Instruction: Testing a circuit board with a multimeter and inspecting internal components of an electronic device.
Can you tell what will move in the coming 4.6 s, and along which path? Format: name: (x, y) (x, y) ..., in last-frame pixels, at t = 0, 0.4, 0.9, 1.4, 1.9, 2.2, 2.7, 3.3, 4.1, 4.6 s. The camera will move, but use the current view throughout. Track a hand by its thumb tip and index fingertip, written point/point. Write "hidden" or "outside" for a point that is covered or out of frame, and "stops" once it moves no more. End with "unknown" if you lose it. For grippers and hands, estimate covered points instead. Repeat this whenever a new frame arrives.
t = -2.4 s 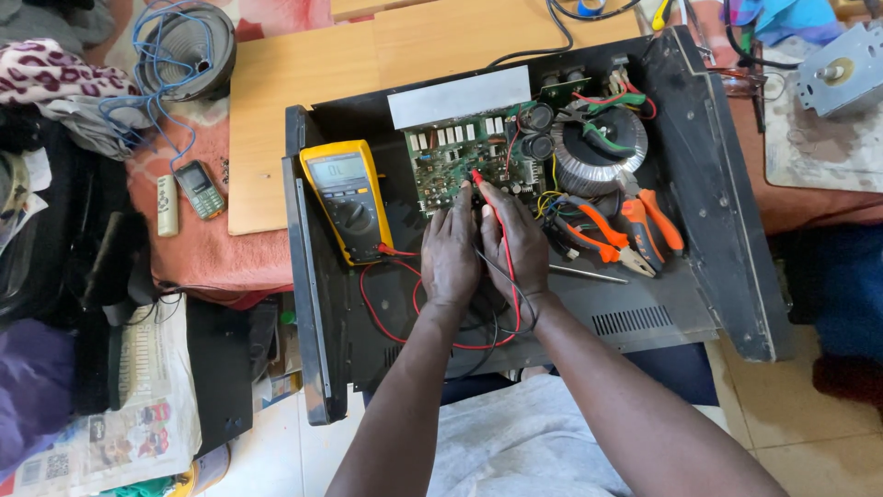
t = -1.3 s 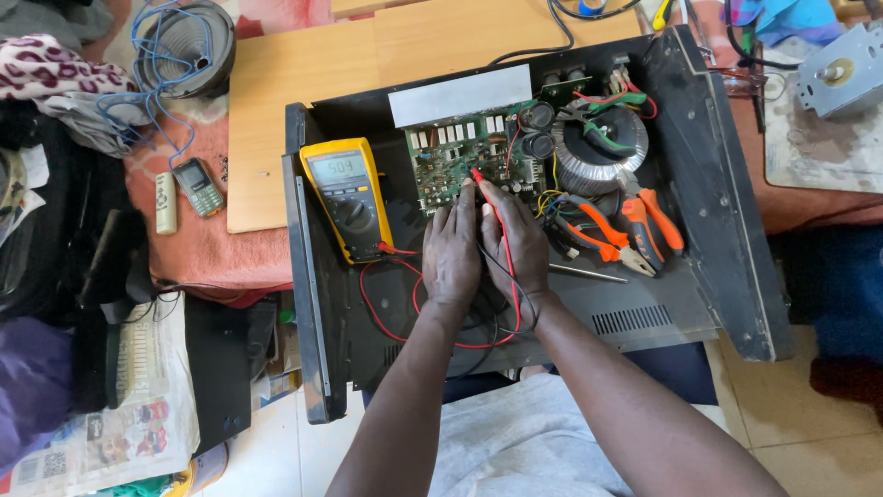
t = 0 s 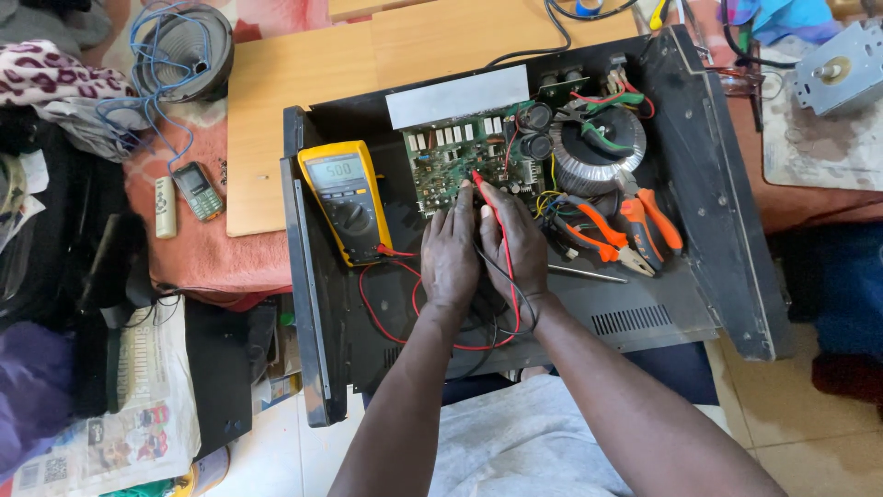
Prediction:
red multimeter probe: (484, 189) (488, 193) (494, 182) (496, 176) (497, 180) (497, 176) (490, 176) (490, 176) (503, 197) (496, 210)
black multimeter probe: (468, 193) (472, 202) (463, 205) (441, 173) (432, 178) (429, 175) (431, 178) (431, 177) (460, 221) (466, 224)
left hand: (478, 218)/(464, 184) (478, 219)/(474, 192) (462, 211)/(465, 192) (450, 171)/(447, 161) (445, 177)/(442, 170) (441, 175)/(442, 167) (442, 177)/(443, 169) (442, 177)/(442, 169) (466, 222)/(469, 205) (470, 226)/(472, 210)
right hand: (486, 206)/(479, 186) (492, 208)/(484, 188) (495, 196)/(493, 178) (498, 184)/(499, 170) (497, 185)/(496, 171) (499, 185)/(497, 169) (490, 185)/(485, 165) (490, 187)/(482, 168) (503, 212)/(495, 195) (489, 220)/(480, 204)

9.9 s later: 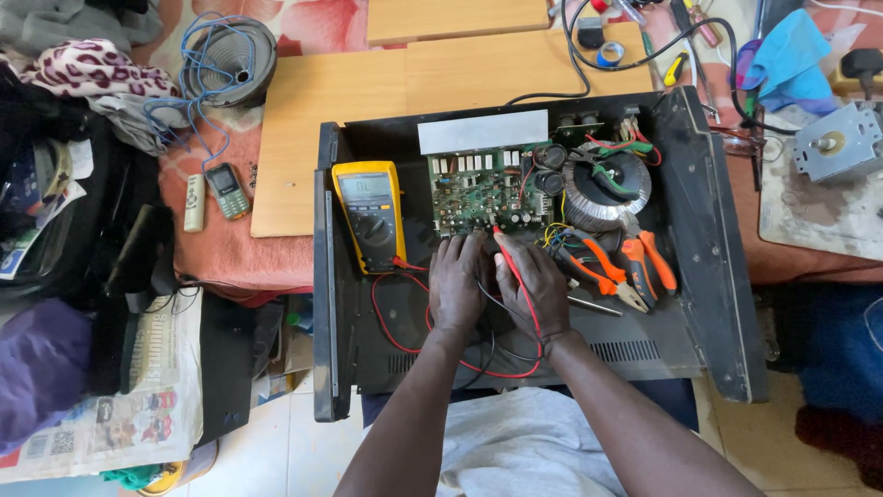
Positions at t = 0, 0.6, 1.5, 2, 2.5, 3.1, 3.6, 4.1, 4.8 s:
red multimeter probe: (502, 244) (517, 229) (511, 198) (509, 198) (506, 199) (507, 199) (506, 200) (521, 224) (517, 241)
right hand: (495, 252)/(492, 233) (514, 234)/(510, 218) (510, 202)/(511, 188) (508, 202)/(509, 188) (503, 204)/(504, 189) (503, 200)/(504, 186) (503, 201)/(504, 187) (520, 233)/(517, 214) (506, 251)/(507, 225)

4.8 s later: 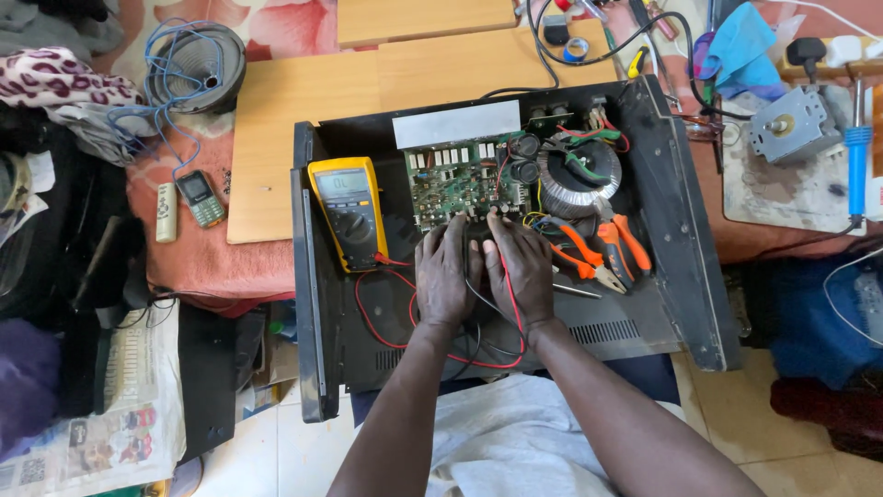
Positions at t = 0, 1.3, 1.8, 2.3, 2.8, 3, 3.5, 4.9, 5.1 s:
red multimeter probe: (498, 229) (496, 238) (498, 238) (497, 238) (495, 237) (495, 238) (501, 228) (507, 156) (507, 156)
black multimeter probe: (465, 229) (472, 235) (472, 232) (471, 232) (470, 233) (470, 234) (467, 232) (477, 173) (477, 172)
left hand: (472, 245)/(464, 216) (475, 241)/(468, 214) (474, 241)/(469, 215) (474, 242)/(468, 215) (473, 241)/(467, 215) (472, 242)/(467, 215) (469, 241)/(465, 214) (482, 176)/(480, 162) (484, 174)/(483, 162)
right hand: (487, 240)/(487, 214) (487, 241)/(488, 218) (488, 241)/(489, 218) (486, 241)/(487, 219) (487, 241)/(486, 220) (489, 243)/(489, 224) (499, 240)/(501, 225) (510, 162)/(509, 149) (510, 161)/(510, 148)

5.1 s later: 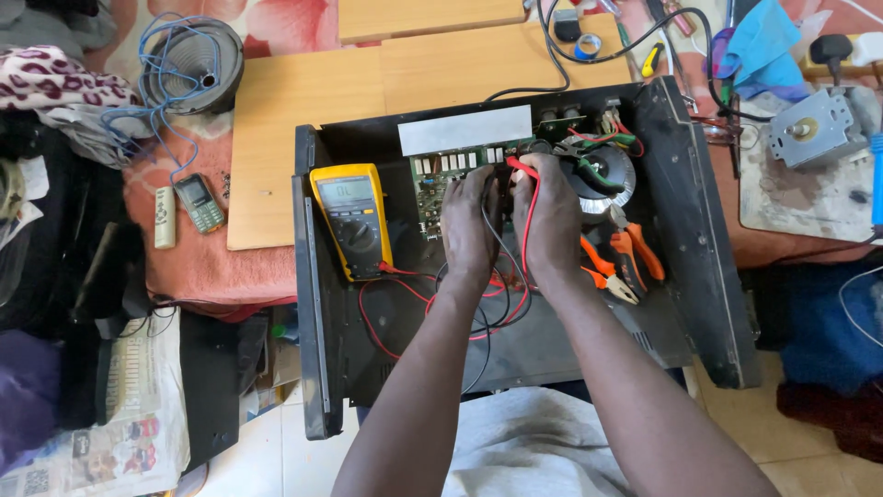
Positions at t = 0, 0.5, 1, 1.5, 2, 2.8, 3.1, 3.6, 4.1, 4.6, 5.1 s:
red multimeter probe: (520, 166) (521, 149) (518, 151) (517, 150) (516, 151) (535, 218) (534, 239) (523, 266) stops
black multimeter probe: (488, 181) (483, 180) (483, 181) (483, 180) (482, 181) (472, 180) (471, 209) (457, 276) (465, 275) stops
left hand: (495, 183)/(495, 170) (494, 184)/(494, 170) (493, 184)/(493, 170) (492, 185)/(493, 169) (492, 184)/(491, 168) (492, 181)/(495, 168) (487, 211)/(486, 193) (473, 269)/(472, 255) (477, 273)/(479, 260) stops
right hand: (524, 172)/(524, 158) (526, 156)/(524, 144) (520, 152)/(518, 143) (521, 151)/(517, 141) (521, 152)/(518, 142) (533, 220)/(542, 215) (535, 240)/(538, 237) (519, 269)/(518, 259) stops

